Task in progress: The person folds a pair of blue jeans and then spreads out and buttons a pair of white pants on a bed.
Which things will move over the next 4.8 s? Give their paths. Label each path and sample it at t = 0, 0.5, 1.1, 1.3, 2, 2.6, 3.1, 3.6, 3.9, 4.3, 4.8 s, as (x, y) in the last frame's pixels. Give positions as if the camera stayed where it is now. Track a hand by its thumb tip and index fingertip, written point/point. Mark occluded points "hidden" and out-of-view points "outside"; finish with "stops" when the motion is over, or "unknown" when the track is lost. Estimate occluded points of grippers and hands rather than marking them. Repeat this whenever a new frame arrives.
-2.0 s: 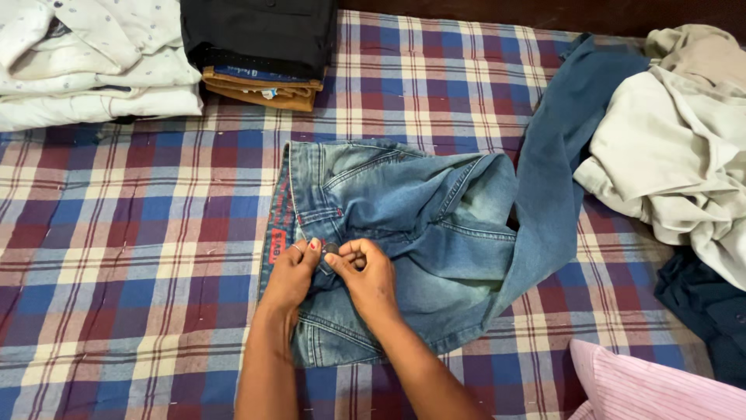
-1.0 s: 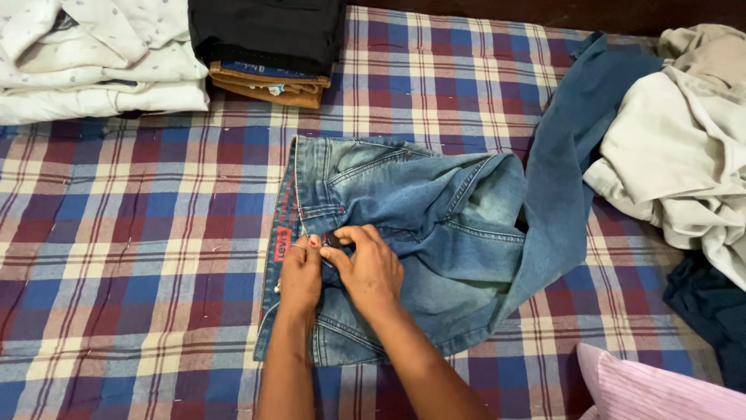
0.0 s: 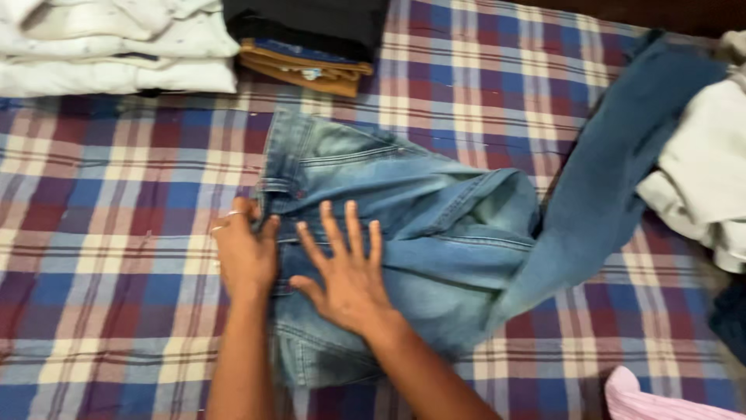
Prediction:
blue jeans: (455, 245) (377, 200) (393, 201) (389, 203) (345, 201) (331, 199) (333, 193) (365, 193) (375, 186) (351, 187) (333, 187)
left hand: (274, 222)/(253, 214) (164, 195)/(121, 184) (209, 206)/(148, 168) (191, 208)/(137, 173) (135, 185)/(108, 123) (306, 193)/(308, 143) (419, 177)/(411, 131) (462, 180)/(432, 141) (465, 223)/(467, 199) (342, 265)/(352, 217) (377, 242)/(378, 222)
right hand: (289, 281)/(300, 221) (258, 236)/(265, 181) (278, 230)/(289, 178) (277, 258)/(285, 195) (209, 286)/(202, 234) (379, 239)/(360, 182) (504, 206)/(486, 154) (541, 147)/(528, 106) (547, 166)/(524, 113) (564, 238)/(530, 197) (564, 249)/(524, 201)

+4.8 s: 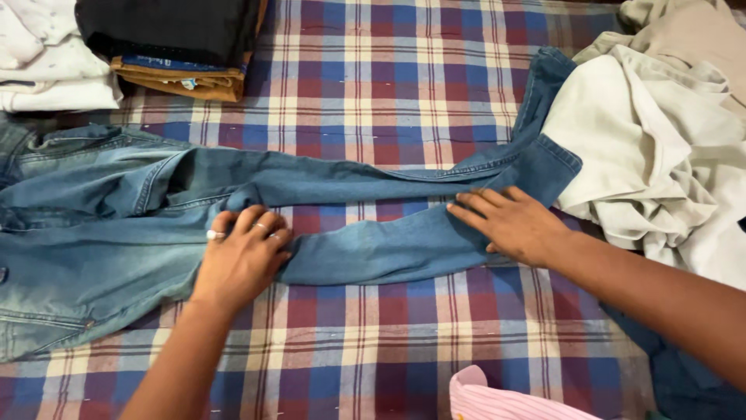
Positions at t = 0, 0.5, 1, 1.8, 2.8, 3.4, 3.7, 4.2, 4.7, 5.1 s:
blue jeans: (227, 204) (239, 198) (235, 195) (255, 201) (259, 198) (251, 209) (258, 216) (272, 210) (326, 202) (292, 201)
off-white pants: (647, 146) (647, 146) (647, 146) (647, 146) (647, 146) (647, 146) (647, 146) (683, 135) (708, 109) (688, 68)
left hand: (285, 256)/(286, 236) (299, 229)/(294, 217) (301, 225)/(300, 211) (313, 240)/(308, 225) (333, 248)/(315, 231) (327, 255)/(350, 241) (340, 291)/(348, 267) (514, 193)/(540, 161) (521, 189)/(535, 155) (509, 184)/(527, 143)
right hand: (491, 255)/(446, 205) (507, 239)/(456, 197) (504, 246)/(464, 198) (519, 248)/(484, 209) (522, 251)/(490, 211) (649, 275)/(636, 259) (582, 324)/(577, 289) (571, 190)/(566, 147) (607, 151)/(618, 112) (609, 130)/(596, 107)

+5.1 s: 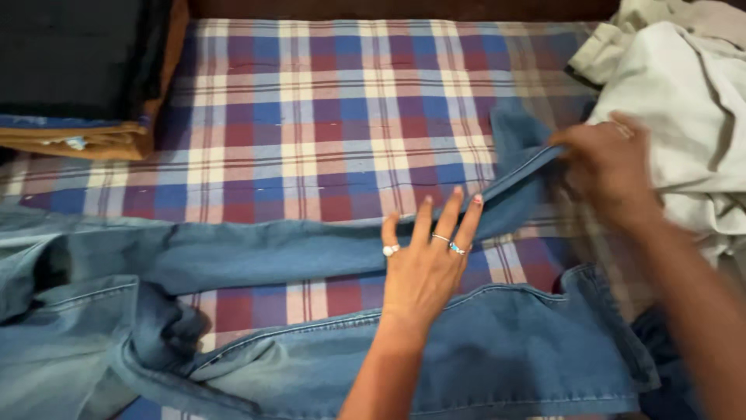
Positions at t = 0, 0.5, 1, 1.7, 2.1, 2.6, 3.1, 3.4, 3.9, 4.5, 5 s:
blue jeans: (192, 292) (189, 295) (185, 306) (184, 307) (193, 293) (198, 274) (230, 271) (241, 269) (253, 273) (276, 259) (322, 268)
left hand: (463, 243)/(476, 198) (391, 247)/(360, 200) (359, 255)/(333, 220) (363, 281)/(334, 263) (331, 269)/(338, 248) (318, 237)/(330, 225) (308, 288)/(343, 234) (386, 281)/(406, 223) (408, 290)/(403, 233) (472, 288)/(461, 268) (520, 289)/(523, 254)
right hand: (573, 169)/(554, 144) (497, 192)/(503, 165) (566, 305)/(559, 284) (519, 275)/(504, 230) (542, 282)/(530, 247) (681, 183)/(667, 174) (585, 263)/(564, 212) (601, 265)/(554, 211) (527, 259)/(528, 216) (649, 280)/(681, 256) (666, 289)/(734, 248)

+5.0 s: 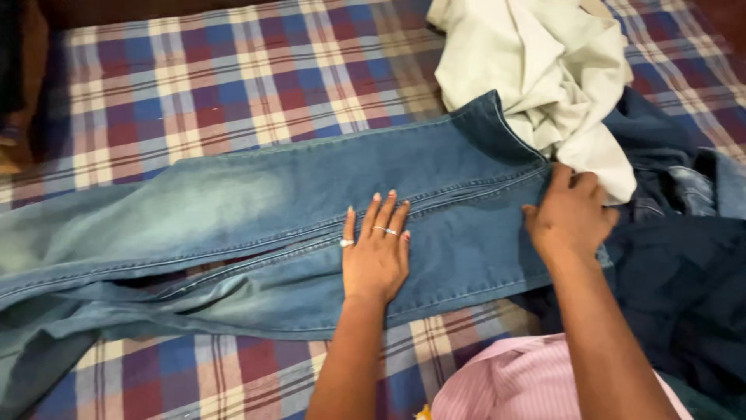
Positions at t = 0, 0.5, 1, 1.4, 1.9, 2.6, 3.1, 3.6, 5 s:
blue jeans: (221, 251) (254, 251) (251, 250) (228, 262) (198, 268) (123, 290) (128, 299) (143, 320) (115, 324)
left hand: (405, 233)/(403, 203) (419, 212)/(407, 178) (395, 209)/(375, 175) (325, 223)/(312, 192) (291, 237)/(284, 203) (129, 379)/(79, 298) (57, 372)/(87, 323) outside/(82, 394) (182, 299)/(161, 263)
right hand: (525, 209)/(565, 164) (531, 188)/(560, 154) (450, 211)/(472, 165) (447, 211)/(450, 173) (421, 221)/(424, 180) (227, 364)/(209, 285) (258, 338)/(187, 305) (244, 399)/(183, 373) (241, 279)/(238, 235)

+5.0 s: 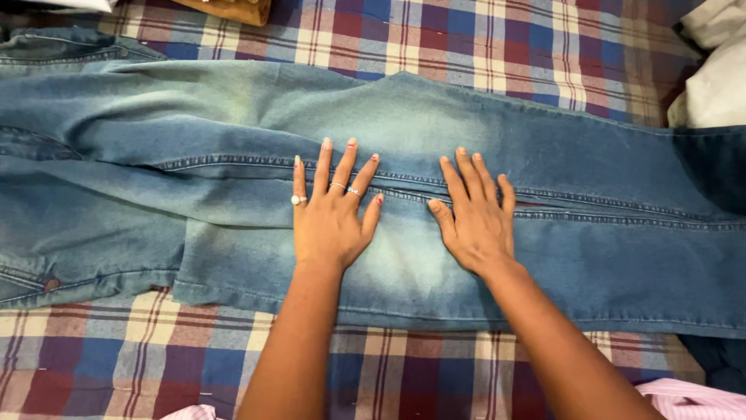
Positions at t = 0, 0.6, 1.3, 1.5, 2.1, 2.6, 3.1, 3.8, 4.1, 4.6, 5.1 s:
blue jeans: (315, 192) (315, 187) (300, 228) (266, 232) (246, 194) (273, 198) (276, 200) (259, 178) (229, 171) (183, 175) (194, 166)
left hand: (380, 195)/(376, 154) (360, 198)/(360, 164) (323, 148)/(318, 95) (248, 139)/(243, 73) (132, 159)/(108, 102) (115, 84)/(136, 44) (117, 71)/(125, 57) (103, 124)/(67, 76) (54, 138)/(12, 84) (35, 268)/outside (19, 330)/(41, 229)
right hand: (432, 200)/(448, 158) (422, 200)/(436, 160) (361, 179)/(395, 130) (315, 155)/(356, 97) (194, 180)/(207, 119) (221, 119)/(221, 91) (257, 132)/(271, 86) (219, 136)/(230, 86) (181, 117)/(209, 73) (81, 235)/(66, 164) (83, 267)/(60, 198)

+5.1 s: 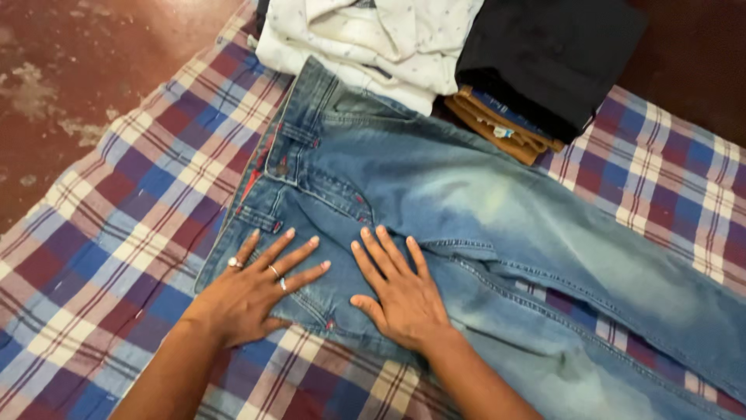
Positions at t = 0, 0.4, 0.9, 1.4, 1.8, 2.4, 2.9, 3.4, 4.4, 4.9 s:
blue jeans: (460, 257) (436, 244) (434, 246) (450, 256) (459, 263) (457, 262) (459, 255) (484, 222) (487, 252) (498, 261)
left hand: (292, 330)/(336, 261) (216, 253)/(276, 220) (336, 248)/(336, 204) (336, 264)/(322, 207) (340, 271)/(337, 222) (318, 280)/(311, 224) (296, 221)/(292, 224) (255, 175)/(273, 156) (269, 196)/(234, 176) (334, 206)/(330, 167)
right hand: (350, 300)/(356, 244) (289, 298)/(300, 241) (361, 280)/(371, 237) (393, 265)/(401, 226) (367, 295)/(369, 252) (354, 321)/(360, 269) (371, 290)/(353, 265) (464, 154)/(470, 146) (412, 308)/(399, 249) (485, 221)/(498, 211)

